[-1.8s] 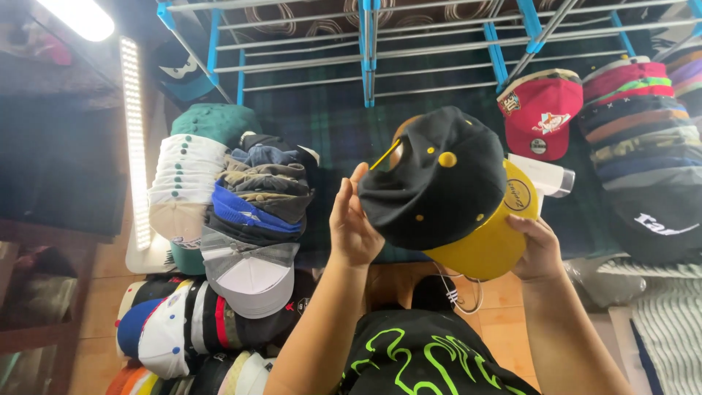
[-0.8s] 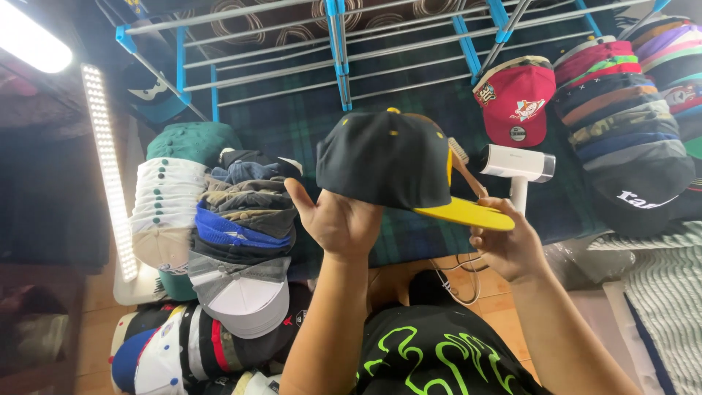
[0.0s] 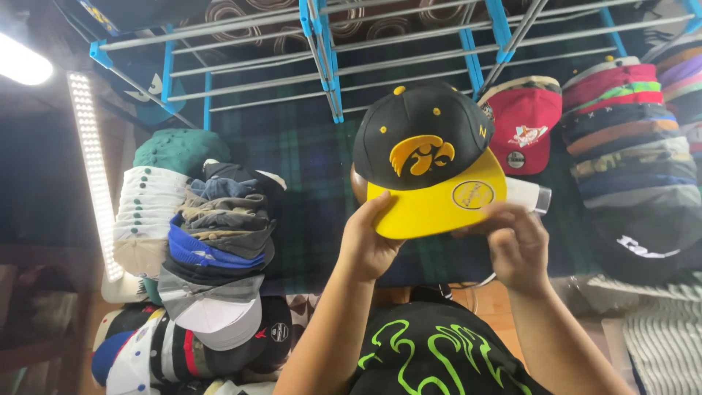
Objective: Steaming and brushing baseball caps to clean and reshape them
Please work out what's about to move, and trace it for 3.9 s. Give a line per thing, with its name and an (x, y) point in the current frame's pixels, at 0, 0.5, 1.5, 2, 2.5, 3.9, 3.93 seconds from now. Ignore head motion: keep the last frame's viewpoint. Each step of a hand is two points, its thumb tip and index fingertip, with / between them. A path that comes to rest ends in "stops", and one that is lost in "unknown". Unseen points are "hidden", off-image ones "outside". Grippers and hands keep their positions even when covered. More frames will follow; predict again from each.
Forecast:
black cap with yellow brim: (428, 160) (442, 122) (396, 130) (386, 154) (392, 178) (392, 190) (392, 190)
left hand: (384, 192)/(393, 189) (419, 175)/(425, 181) (351, 164)/(355, 156) (359, 175)/(348, 173) (367, 205)/(349, 185) (353, 177)/(340, 163) (354, 173)/(341, 160)
right hand: (482, 240)/(467, 213) (450, 218)/(444, 153) (478, 124)/(439, 110) (422, 162)/(426, 150) (428, 200)/(430, 174) (422, 173)/(429, 152) (420, 171)/(427, 151)

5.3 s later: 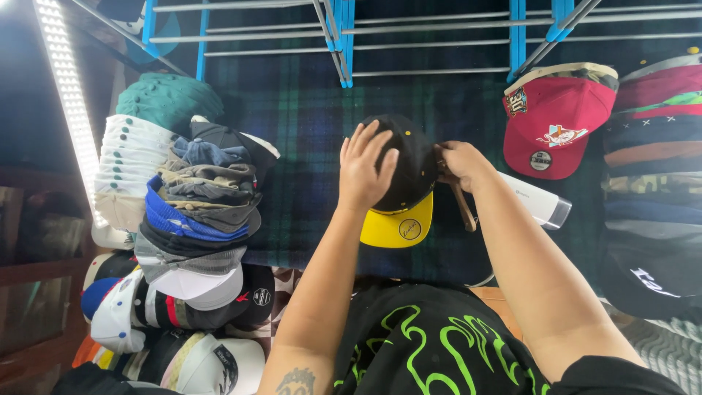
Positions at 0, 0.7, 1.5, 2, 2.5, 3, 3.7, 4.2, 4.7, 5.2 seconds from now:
left hand: (395, 151)/(391, 131) (356, 139)/(359, 129) (374, 171)/(346, 153) (369, 167)/(351, 141) (387, 165)/(382, 136) (397, 170)/(404, 147) (386, 155)/(390, 131) (372, 130)/(372, 110) (359, 143)/(360, 133) (351, 161)/(346, 142)
right hand: (430, 146)/(433, 145) (432, 160)/(428, 156) (393, 184)/(423, 135) (403, 182)/(431, 140) (406, 161)/(405, 139) (405, 157)/(403, 137) (401, 146)/(403, 126) (405, 142)/(414, 124) (413, 135)/(424, 136) (437, 142)/(432, 133)

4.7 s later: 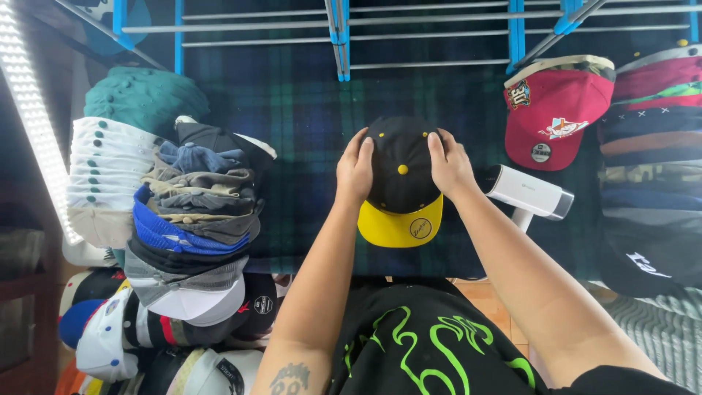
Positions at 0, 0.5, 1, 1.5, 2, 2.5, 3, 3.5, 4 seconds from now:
wooden brush: (478, 182) (478, 182) (478, 182) (478, 182) hidden hidden hidden (460, 172) (459, 195)
left hand: (372, 143)/(370, 131) (366, 163)/(358, 142) (367, 169)/(359, 147) (368, 173)/(355, 149) (395, 160)/(391, 132) (397, 143)/(401, 125) (398, 135)/(392, 115) (359, 203)/(358, 195) (375, 218)/(366, 212)
right hand: (429, 134)/(434, 133) (451, 140)/(443, 130) (444, 151)/(440, 130) (433, 152)/(436, 129) (433, 156)/(430, 133) (419, 153)/(419, 131) (429, 141)/(426, 126) (451, 207)/(455, 178) (439, 205)/(463, 186)

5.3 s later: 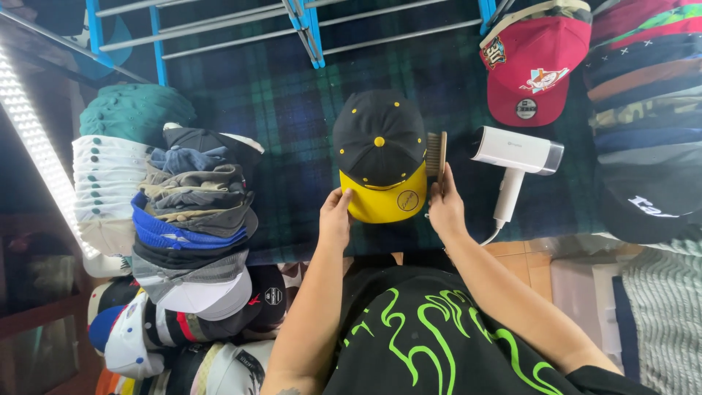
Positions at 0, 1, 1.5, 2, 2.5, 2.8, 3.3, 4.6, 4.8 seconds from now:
wooden brush: (439, 162) (439, 146) (431, 132) (431, 118) (411, 122) (416, 115) (438, 114) (416, 77) (394, 111)
left hand: (349, 191)/(350, 187) (347, 191)/(345, 183) (341, 197)/(343, 189) (344, 180)/(331, 156) (375, 172)/(363, 145) (378, 167)/(362, 142) (374, 160)/(365, 138) stops
right hand: (436, 186)/(446, 163) (438, 163)/(448, 148) (434, 167)/(442, 140) (444, 151)/(442, 127) (433, 150)/(425, 129) (437, 144)/(432, 123) (453, 136)/(449, 120) (444, 84)/(428, 72) (427, 112)/(409, 104)

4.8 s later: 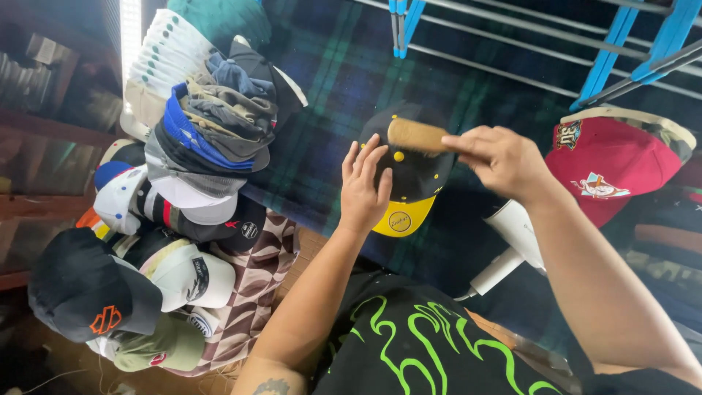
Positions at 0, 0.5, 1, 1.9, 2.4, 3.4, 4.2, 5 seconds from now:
black cap with yellow brim: (407, 170) (406, 169) (406, 166) (396, 164) (385, 165) (369, 159) (385, 172) (380, 169)
wooden brush: (428, 137) (449, 103) (469, 118) (400, 100) (400, 82) (408, 92) (349, 119) (350, 126)
left hand: (388, 171)/(386, 150) (387, 171)/(387, 148) (388, 171)/(387, 149) (385, 176)/(382, 148) (372, 186)/(374, 157) (359, 192)/(363, 160) (341, 198)/(347, 186) (333, 205)/(341, 191)
right hand: (457, 156)/(445, 139) (479, 120)/(468, 101) (490, 140)/(485, 124) (434, 90)/(421, 80) (416, 64)/(419, 66) (420, 70)/(427, 67) (360, 111)/(364, 106) (367, 105)/(364, 104)

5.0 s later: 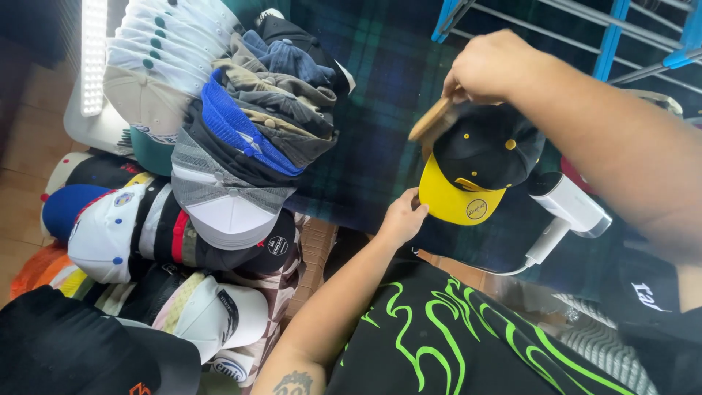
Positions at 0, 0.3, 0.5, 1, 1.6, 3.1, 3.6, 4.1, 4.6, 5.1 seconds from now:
black cap with yellow brim: (479, 161) (484, 156) (483, 154) (500, 154) (488, 157) (499, 159) (485, 157) (501, 159) (495, 161) (491, 159)
wooden brush: (434, 118) (449, 94) (479, 78) (505, 70) (566, 90) (566, 143) (531, 177) (547, 181) (548, 197) (486, 201)
left hand: (428, 205)/(421, 189) (432, 204)/(423, 189) (433, 202)/(421, 189) (440, 206)/(426, 193) (433, 184)/(423, 176) (454, 182)/(426, 187) (440, 188)/(418, 190) (452, 194)/(428, 189) (446, 210)/(431, 204) (431, 214)/(422, 209)
right hand: (464, 95)/(451, 94) (481, 74)/(473, 70) (515, 61)/(503, 53) (548, 56)/(533, 60) (590, 105)/(590, 90) (569, 179)/(580, 158) (523, 210)/(531, 184) (528, 213)/(546, 193) (520, 222)/(539, 207) (489, 236)/(499, 219)

